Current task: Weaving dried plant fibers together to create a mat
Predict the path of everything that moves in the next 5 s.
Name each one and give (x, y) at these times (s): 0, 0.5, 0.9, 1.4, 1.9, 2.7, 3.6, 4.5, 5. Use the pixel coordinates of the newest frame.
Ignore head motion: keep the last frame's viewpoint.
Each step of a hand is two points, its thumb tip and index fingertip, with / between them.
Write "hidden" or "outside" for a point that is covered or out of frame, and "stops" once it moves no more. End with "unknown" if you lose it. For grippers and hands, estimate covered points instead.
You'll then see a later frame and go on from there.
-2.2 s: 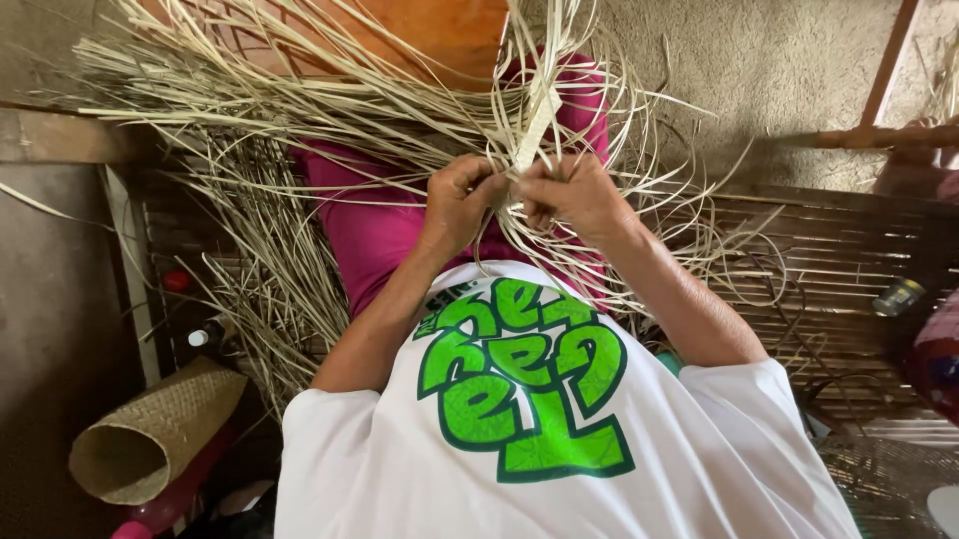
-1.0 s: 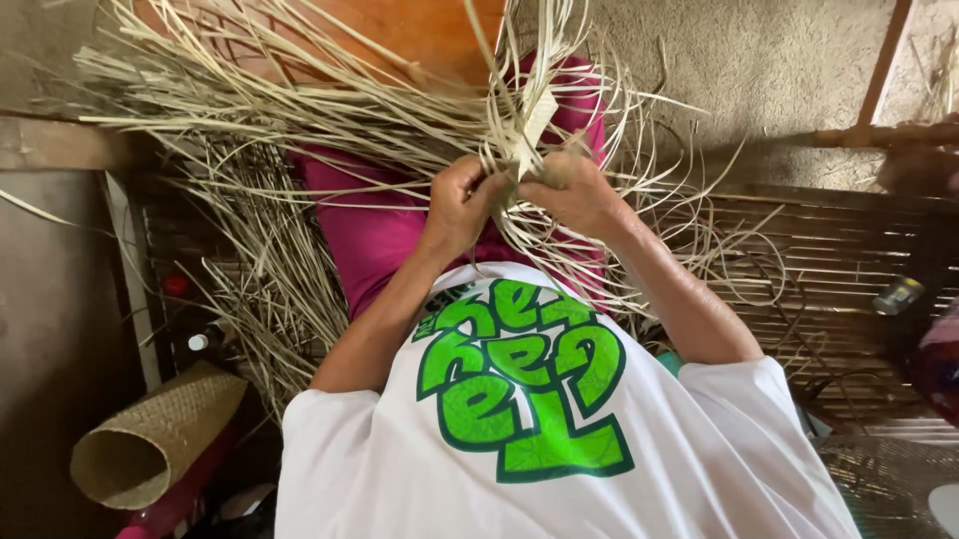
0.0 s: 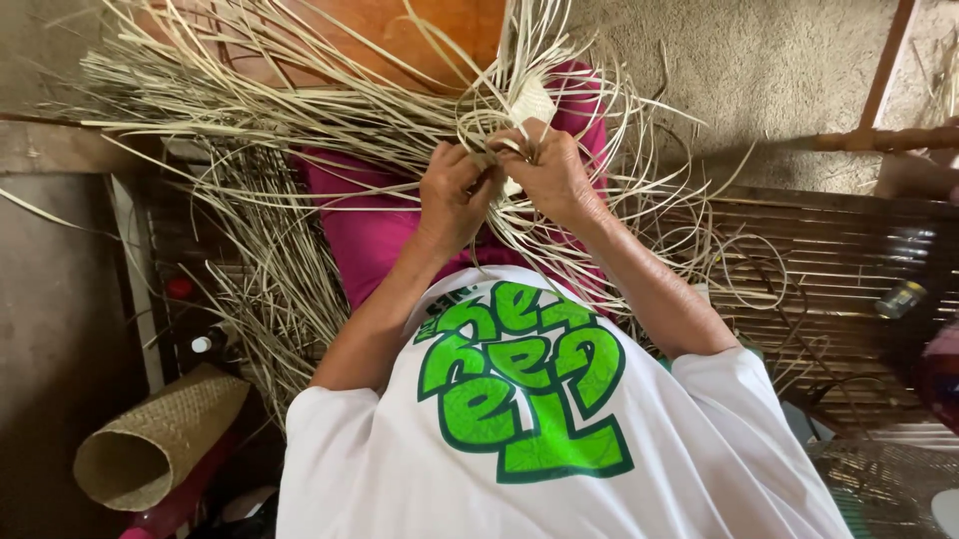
left hand: (502, 168)/(498, 168) (502, 170)/(494, 179) (500, 167)/(477, 177) (457, 115)/(459, 129) (420, 122)/(421, 139) (500, 166)/(479, 164) (469, 156)/(471, 169) (277, 116)/(239, 92) (484, 211)/(486, 221)
right hand: (501, 166)/(495, 153) (512, 200)/(517, 191) (562, 249)/(564, 189) (540, 222)/(538, 235) (522, 221)/(531, 232) (487, 169)/(479, 152) (485, 205)/(515, 166) (493, 212)/(497, 206) (494, 210)/(500, 205)

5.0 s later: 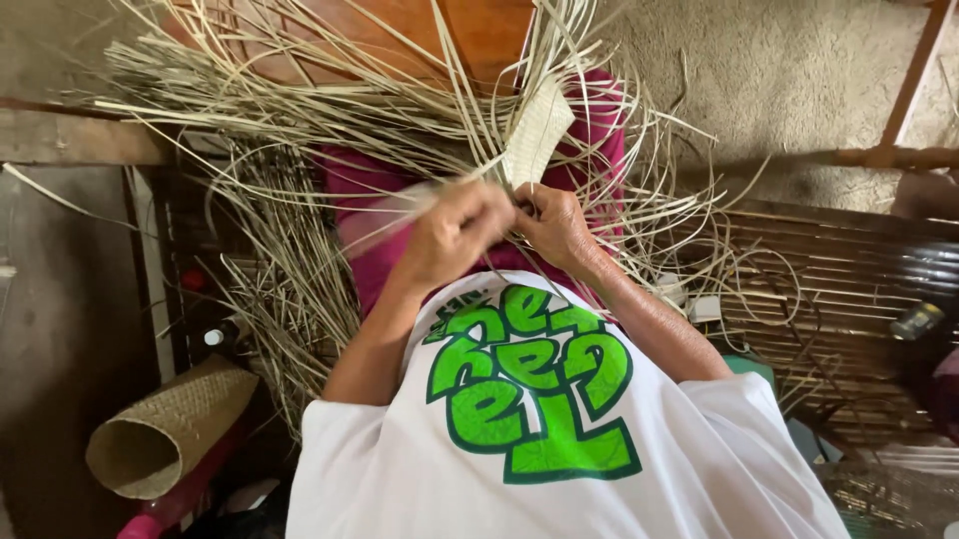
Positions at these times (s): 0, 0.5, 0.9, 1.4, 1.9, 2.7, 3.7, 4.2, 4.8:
left hand: (497, 214)/(498, 224) (484, 175)/(475, 180) (484, 188)/(479, 192) (494, 186)/(495, 185) (489, 169)/(493, 170) (496, 177)/(500, 177) (510, 182)/(512, 172) (522, 178)/(518, 178) (509, 179)/(501, 193)
right hand: (505, 213)/(511, 208) (503, 210)/(510, 211) (610, 162)/(612, 160) (497, 165)/(494, 157) (490, 154)/(494, 157) (498, 179)/(490, 179) (534, 171)/(519, 163) (513, 178)/(510, 167) (534, 211)/(540, 229)

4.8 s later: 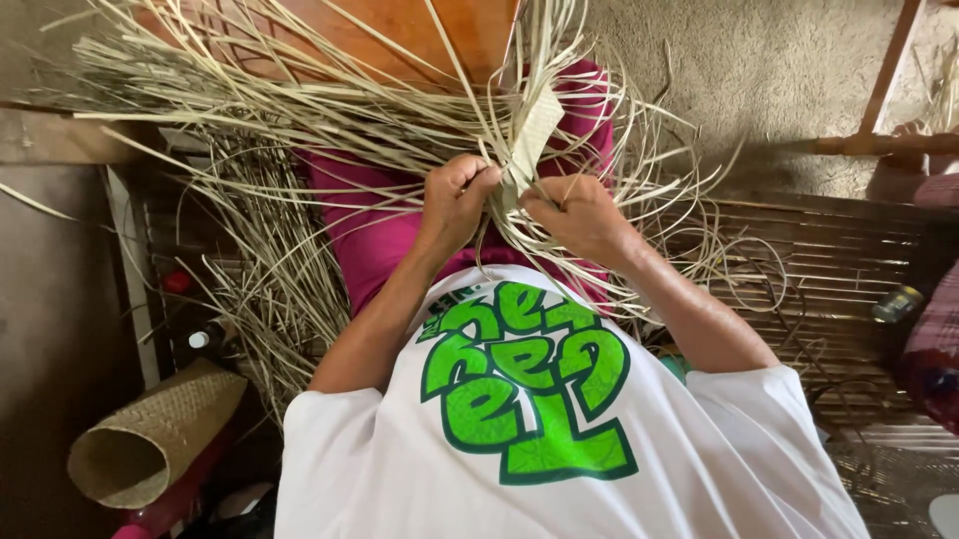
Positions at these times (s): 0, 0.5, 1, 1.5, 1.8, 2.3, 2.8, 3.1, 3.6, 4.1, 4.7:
left hand: (501, 175)/(493, 190) (506, 176)/(497, 183) (504, 173)/(499, 172) (499, 165)/(493, 179) (506, 168)/(494, 185) (503, 172)/(496, 176) (493, 171)/(494, 166) (490, 168)/(487, 170) (495, 159)/(488, 178) (516, 166)/(494, 169) (369, 32)/(371, 37)
right hand: (527, 208)/(533, 226) (525, 174)/(512, 177) (506, 155)/(495, 143) (514, 187)/(516, 179) (534, 176)/(539, 171) (529, 178)/(524, 171) (500, 134)/(522, 155) (493, 139)/(499, 150) (520, 202)/(525, 200) (490, 263)/(483, 230) (530, 237)/(536, 250)

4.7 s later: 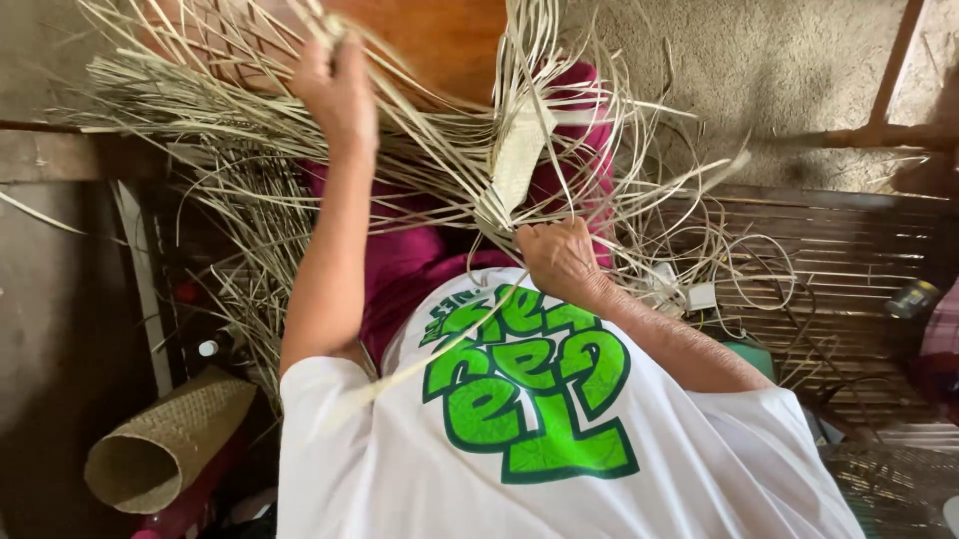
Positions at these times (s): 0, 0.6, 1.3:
left hand: (361, 41)/(364, 45) (461, 168)/(459, 187) (497, 167)/(486, 174)
right hand: (529, 237)/(536, 250) (522, 232)/(529, 243) (521, 262)/(524, 236)

